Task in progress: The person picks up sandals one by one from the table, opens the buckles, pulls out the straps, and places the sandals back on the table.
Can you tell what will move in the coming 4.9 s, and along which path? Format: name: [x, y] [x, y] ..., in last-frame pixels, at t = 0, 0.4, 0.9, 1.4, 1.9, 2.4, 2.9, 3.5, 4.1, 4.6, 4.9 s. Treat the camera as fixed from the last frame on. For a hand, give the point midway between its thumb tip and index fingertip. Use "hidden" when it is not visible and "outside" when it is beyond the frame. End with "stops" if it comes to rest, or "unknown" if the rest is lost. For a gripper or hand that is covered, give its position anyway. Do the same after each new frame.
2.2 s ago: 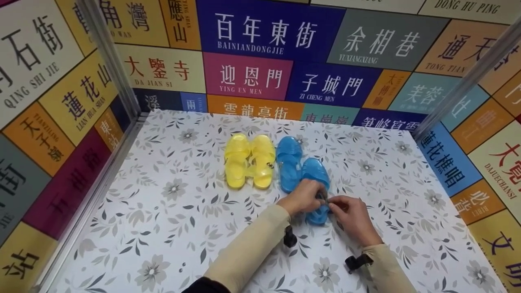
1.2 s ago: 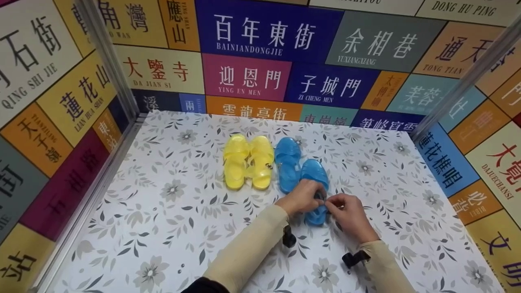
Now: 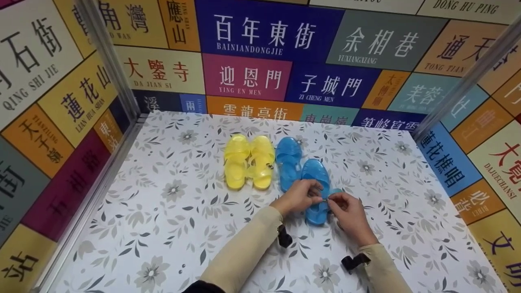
right hand: [333, 195] [347, 191] [326, 190] stops

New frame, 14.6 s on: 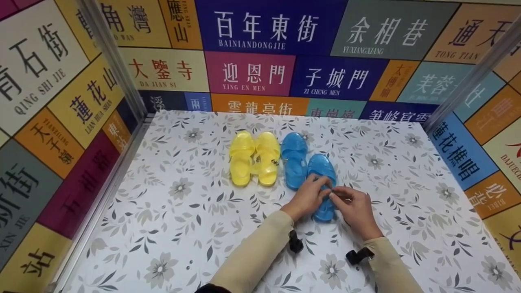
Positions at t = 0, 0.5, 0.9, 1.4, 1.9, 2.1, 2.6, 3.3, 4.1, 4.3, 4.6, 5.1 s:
left hand: [335, 185] [335, 184] [335, 183] [335, 183] [335, 184] [334, 184] [332, 183] [338, 184] [331, 188] [334, 190] [337, 187] [323, 189]

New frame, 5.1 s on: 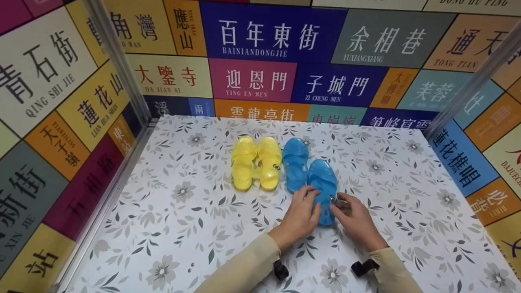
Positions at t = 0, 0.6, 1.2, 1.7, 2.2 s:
blue jelly sandal: [323, 191] [323, 190] [327, 188] [328, 174] [326, 167]
left hand: [324, 194] [322, 206] [326, 203] [329, 188] [327, 180]
right hand: [338, 195] [337, 208] [340, 205] [342, 188] [338, 181]

